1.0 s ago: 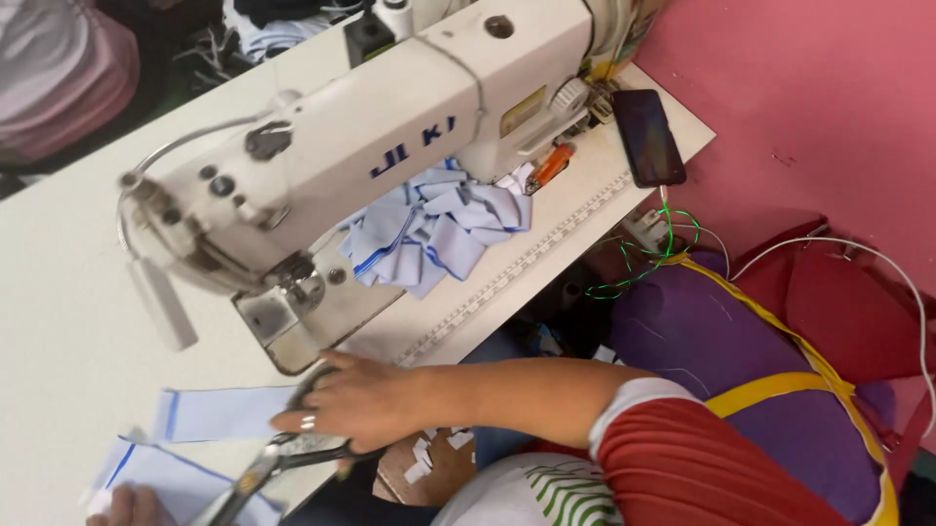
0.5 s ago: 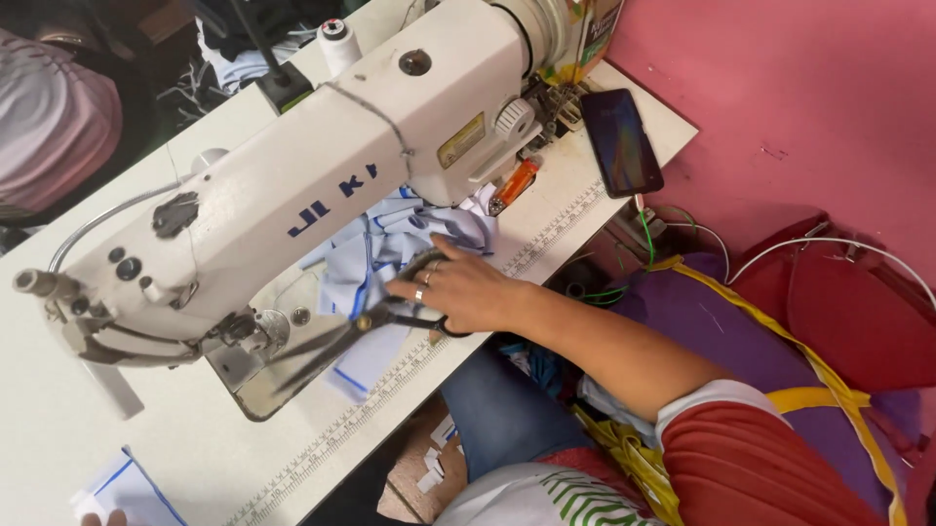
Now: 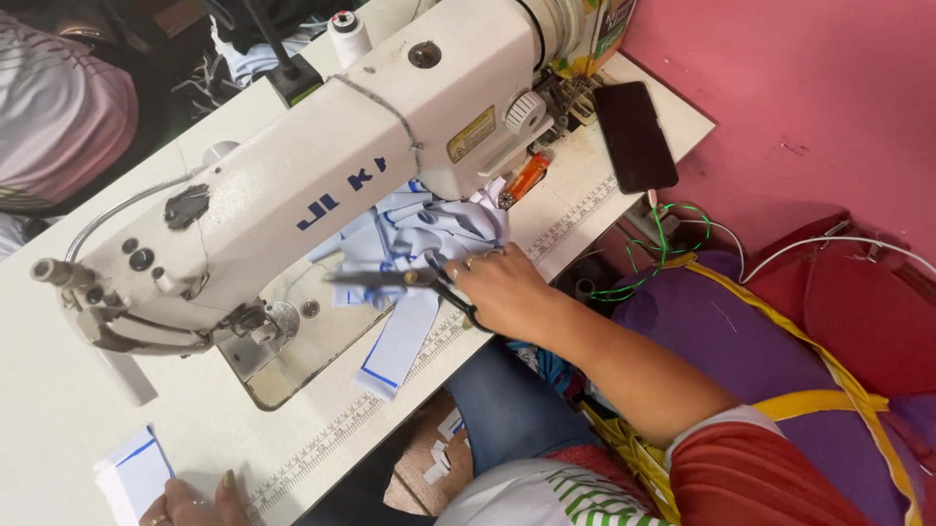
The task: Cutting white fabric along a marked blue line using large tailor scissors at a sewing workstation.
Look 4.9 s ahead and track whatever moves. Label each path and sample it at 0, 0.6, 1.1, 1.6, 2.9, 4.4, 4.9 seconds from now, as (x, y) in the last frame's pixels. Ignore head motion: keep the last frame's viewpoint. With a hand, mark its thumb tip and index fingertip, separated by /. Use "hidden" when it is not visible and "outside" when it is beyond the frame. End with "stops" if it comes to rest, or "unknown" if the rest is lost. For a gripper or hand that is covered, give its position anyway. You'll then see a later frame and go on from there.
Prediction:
large black-handled tailor scissors: (414, 278) (380, 279) (380, 279) (380, 279) (389, 269) (421, 466) (366, 489)
white fabric panel with blue line and white border: (136, 475) (147, 482) (147, 482) (147, 482) outside outside outside
narrow pale fabric strip with blue line: (401, 340) (401, 340) (379, 323) (367, 320) stops
left hand: (226, 478)/(195, 497) (268, 470)/(217, 458) (386, 385)/(364, 347) (367, 370)/(333, 327) (233, 516)/(176, 511) (253, 525)/outside (263, 523)/outside
right hand: (482, 306)/(448, 268) (581, 169)/(632, 129) (609, 154)/(654, 107) (551, 222)/(583, 174) (445, 301)/(414, 260) (461, 448)/(468, 461) outside/(404, 480)

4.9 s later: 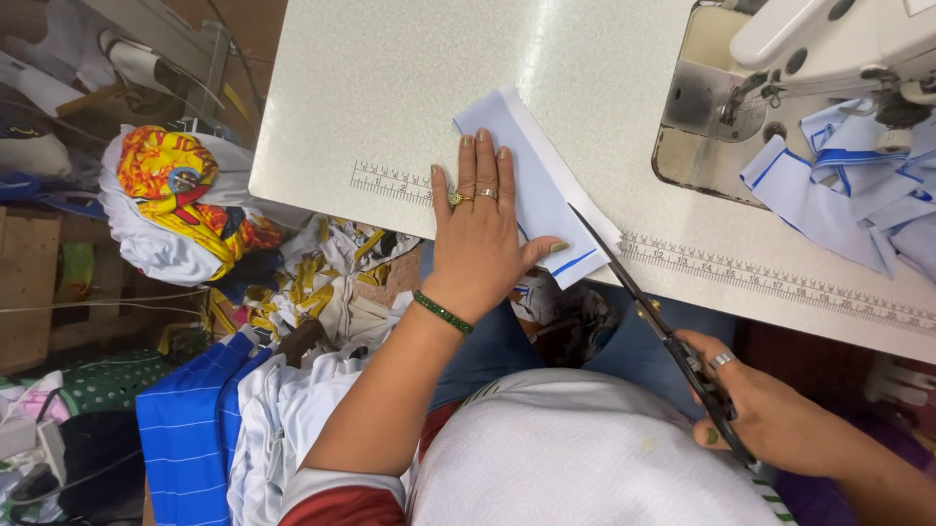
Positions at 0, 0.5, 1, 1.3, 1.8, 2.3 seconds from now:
large black-handled tailor scissors: (652, 314) (656, 321) (653, 309) (637, 292) (639, 299) (630, 289)
white fabric panel with blue line and white border: (535, 187) (527, 186) (532, 189) (542, 200) (551, 208) (555, 215)
left hand: (565, 242)/(505, 149) (570, 246)/(505, 151) (580, 255)/(512, 159) (589, 267)/(524, 171) (586, 261)/(520, 151) (596, 275)/(531, 167)
right hand: (694, 432)/(668, 339) (675, 413)/(664, 360) (666, 396)/(661, 356) (646, 376)/(646, 320) (654, 381)/(648, 336) (634, 372)/(642, 334)

